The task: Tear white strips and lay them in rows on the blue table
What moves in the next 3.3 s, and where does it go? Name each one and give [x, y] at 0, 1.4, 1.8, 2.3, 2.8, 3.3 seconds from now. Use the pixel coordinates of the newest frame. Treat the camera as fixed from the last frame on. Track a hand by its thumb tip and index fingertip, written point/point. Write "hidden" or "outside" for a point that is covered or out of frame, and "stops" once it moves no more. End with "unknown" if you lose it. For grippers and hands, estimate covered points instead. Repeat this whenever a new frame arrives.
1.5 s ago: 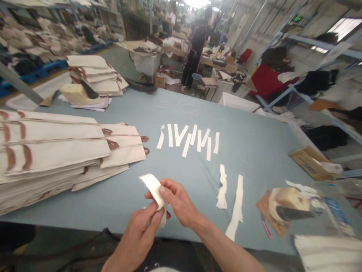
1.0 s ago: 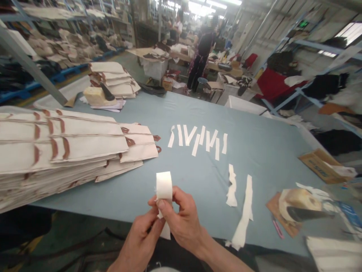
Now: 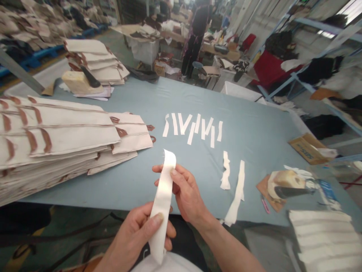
folded bundle of white tape: [163, 200] [165, 223] [163, 191] [150, 198] [155, 196] [151, 191]
left hand: [165, 213]/[171, 219] [155, 176]/[157, 166] [167, 203]/[171, 208] [145, 183]/[154, 179] [149, 182]/[157, 173] [146, 183]/[153, 174]
right hand: [169, 169]/[156, 171] [159, 223]/[154, 229] [169, 164]/[161, 170] [170, 172]/[170, 176] [163, 204]/[153, 193] [159, 197]/[152, 196]

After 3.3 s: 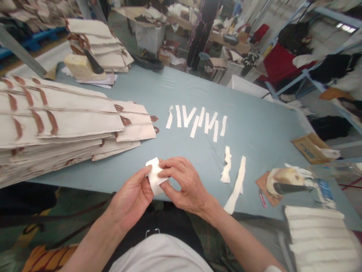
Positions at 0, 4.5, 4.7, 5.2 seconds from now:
folded bundle of white tape: [157, 176] hidden [206, 151] [186, 156]
right hand: [165, 181]/[159, 180] [242, 125]/[239, 126] [229, 136]/[227, 130] [194, 166]/[191, 158]

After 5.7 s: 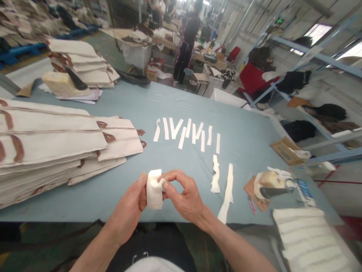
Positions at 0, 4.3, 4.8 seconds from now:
right hand: [163, 184]/[162, 187] [208, 173]/[207, 167] [214, 168]/[215, 163]

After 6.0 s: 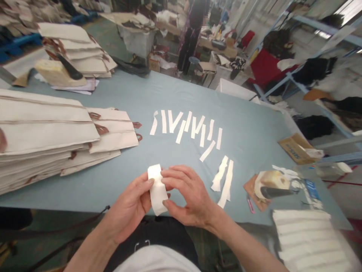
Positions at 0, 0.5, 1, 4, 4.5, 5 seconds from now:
folded bundle of white tape: [157, 189] [143, 190] [140, 186] [168, 189] [159, 194] [131, 209]
short white strip: hidden hidden [160, 172] [189, 150] stops
left hand: [156, 180]/[162, 172] [142, 179]/[150, 174] [146, 182]/[154, 179] [173, 178]/[169, 190] [159, 180]/[162, 181] [117, 187]/[138, 174]
right hand: [165, 198]/[158, 183] [152, 194]/[146, 194] [153, 173]/[153, 179] [188, 159]/[188, 160] [188, 161]/[187, 159] [146, 228]/[139, 222]

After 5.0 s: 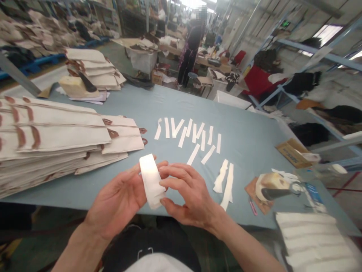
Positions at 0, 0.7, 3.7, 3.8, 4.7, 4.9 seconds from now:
folded bundle of white tape: [152, 181] [150, 195] hidden [163, 182] [150, 173] [144, 177]
short white strip: hidden hidden [188, 145] [187, 146] [183, 151] [183, 151]
left hand: [140, 166]/[154, 159] [145, 179]/[157, 174] unknown
right hand: [163, 196]/[160, 187] [159, 193]/[156, 198] [188, 150]/[186, 152] [185, 155]/[184, 156] [167, 170]/[164, 161] [163, 185]/[154, 174]

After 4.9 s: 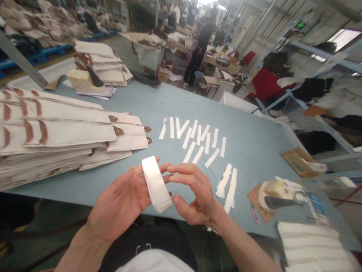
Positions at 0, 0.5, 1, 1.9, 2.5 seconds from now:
folded bundle of white tape: [156, 184] [149, 194] [148, 200] [159, 195] hidden
short white strip: hidden hidden hidden [176, 157] [193, 126]
left hand: [138, 164]/[159, 160] [132, 173]/[157, 169] [138, 183]/[156, 178] [161, 195]/[159, 213] unknown
right hand: [174, 195]/[167, 184] [163, 210]/[149, 204] [158, 202]/[153, 208] [185, 140]/[184, 146] [204, 112]/[203, 116]

